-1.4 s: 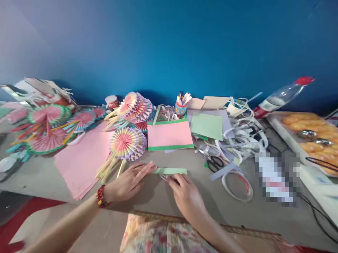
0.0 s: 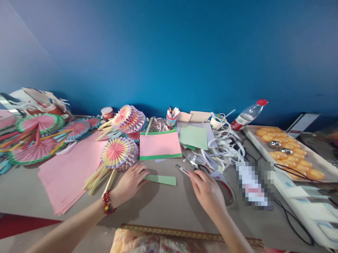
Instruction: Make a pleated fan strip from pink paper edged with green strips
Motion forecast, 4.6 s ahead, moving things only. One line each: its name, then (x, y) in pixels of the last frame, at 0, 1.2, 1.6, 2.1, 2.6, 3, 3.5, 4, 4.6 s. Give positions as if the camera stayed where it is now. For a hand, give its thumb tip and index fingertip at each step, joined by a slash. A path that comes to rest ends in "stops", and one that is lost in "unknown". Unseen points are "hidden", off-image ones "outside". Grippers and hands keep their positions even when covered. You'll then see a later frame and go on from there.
utility knife: (185, 171) (184, 183) (184, 183) (184, 183) (184, 183) (184, 183) (188, 176) (192, 178) (202, 178)
folded light green paper strip: (158, 179) (162, 179) (162, 180) (162, 180) (162, 180) (162, 180) (162, 180) (162, 180) (166, 182)
light green paper strip: hidden (164, 178) (167, 191) (167, 200) (167, 199) (157, 192) (155, 186) (159, 177) (163, 169)
left hand: (148, 179)/(150, 175) (153, 173)/(151, 177) (149, 190)/(154, 191) (149, 200)/(151, 202) (149, 200)/(152, 202) (141, 175)/(142, 175) (152, 176)/(162, 171) (158, 175)/(159, 177) (165, 186)/(162, 182)
right hand: (194, 178)/(189, 172) (182, 179)/(179, 181) (189, 196)/(184, 199) (190, 203)/(185, 206) (186, 202)/(185, 206) (188, 191)/(184, 185) (194, 185)/(191, 179) (195, 185)/(191, 179) (202, 186)/(199, 178)

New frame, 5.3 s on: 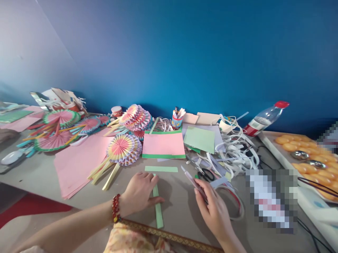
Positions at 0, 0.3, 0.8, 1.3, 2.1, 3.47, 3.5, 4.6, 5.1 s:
utility knife: (192, 180) (191, 180) (185, 193) (187, 196) (184, 191) (183, 192) (183, 193) (180, 193) (179, 194)
folded light green paper strip: (157, 200) (159, 197) (168, 190) (168, 188) (166, 185) (158, 182) stops
left hand: (163, 199)/(156, 183) (164, 194)/(169, 184) (163, 188)/(166, 186) (161, 186)/(165, 186) (162, 185)/(162, 189) (165, 218)/(177, 186) stops
right hand: (199, 191)/(195, 181) (198, 191)/(195, 181) (198, 203)/(192, 196) (202, 209)/(195, 200) (200, 202)/(192, 195) (198, 204)/(189, 197) (198, 204)/(189, 197) (192, 204)/(183, 197) (189, 203)/(181, 196)

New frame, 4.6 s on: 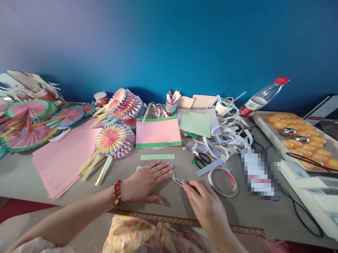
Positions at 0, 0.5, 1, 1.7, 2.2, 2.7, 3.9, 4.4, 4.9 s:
utility knife: (180, 183) (178, 183) (177, 183) (175, 183) (173, 183) (169, 182) (159, 178) (152, 178) (151, 179)
right hand: (191, 189)/(182, 183) (188, 188)/(180, 182) (187, 188)/(180, 181) (185, 188)/(178, 182) (182, 189)/(175, 182) (178, 187)/(172, 182) (169, 185)/(163, 180) (161, 185)/(156, 179) (161, 186)/(156, 178)

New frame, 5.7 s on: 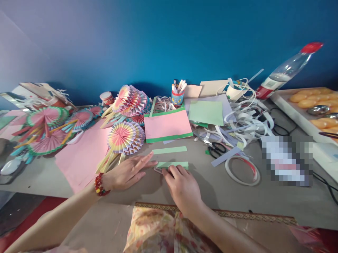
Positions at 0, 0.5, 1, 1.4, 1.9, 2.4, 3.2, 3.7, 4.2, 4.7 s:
utility knife: (160, 171) (162, 188) (196, 191) (197, 191) (197, 191) (215, 177) (208, 166) (204, 170) (206, 175) (205, 175)
folded light green paper strip: (169, 165) (169, 166) (174, 160) (171, 164) (174, 163) (173, 178) (179, 169) (184, 170) (184, 169) (173, 166)
light green paper strip: hidden hidden hidden (169, 159) (167, 152) stops
left hand: (143, 173)/(153, 154) (148, 172)/(155, 154) (160, 164)/(161, 165) (160, 157)/(160, 160) (170, 166)/(169, 163) (172, 171)/(173, 173) (175, 170)/(179, 165) (175, 169)/(178, 168) (175, 169)/(178, 168) (187, 204)/(194, 170)
right hand: (169, 178)/(164, 171) (172, 191)/(169, 193) (209, 194)/(200, 192) (212, 193)/(201, 191) (212, 194)/(201, 190) (228, 187)/(219, 182) (220, 171)/(211, 166) (221, 175)/(211, 172) (222, 180)/(211, 175) (219, 180)/(209, 175)

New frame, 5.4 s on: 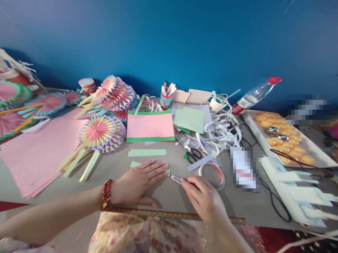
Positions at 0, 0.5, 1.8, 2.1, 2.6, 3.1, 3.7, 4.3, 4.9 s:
utility knife: (178, 181) (175, 181) (162, 179) (161, 179) (154, 177) (150, 176) (149, 175) (143, 175) (143, 175)
folded light green paper strip: hidden hidden (158, 172) (154, 171) (154, 169) (151, 168) stops
right hand: (191, 186)/(181, 182) (185, 188)/(177, 182) (171, 183)/(165, 178) (170, 183)/(165, 178) (161, 181)/(156, 176) (158, 181)/(154, 177) (155, 179)/(151, 177) (151, 178)/(147, 177) (151, 180)/(146, 174)

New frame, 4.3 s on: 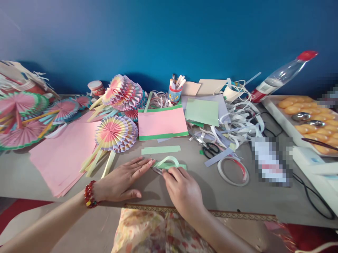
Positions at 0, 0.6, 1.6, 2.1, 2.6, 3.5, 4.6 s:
utility knife: (160, 172) (160, 173) (172, 190) (197, 180) (201, 179) (204, 172) (198, 176)
folded light green paper strip: (168, 166) (167, 166) (168, 166) (168, 162) (172, 166) (180, 164) (181, 167)
left hand: (142, 198)/(153, 163) (136, 175)/(148, 156) (154, 171)/(158, 161) (157, 148)/(157, 148) (164, 163)/(163, 165) (168, 168)/(180, 165) (173, 197)/(187, 169)
right hand: (168, 175)/(164, 174) (169, 177)/(162, 171) (185, 193)/(179, 194) (209, 187)/(200, 181) (214, 186)/(206, 181) (218, 181)/(210, 174) (212, 181)/(201, 176)

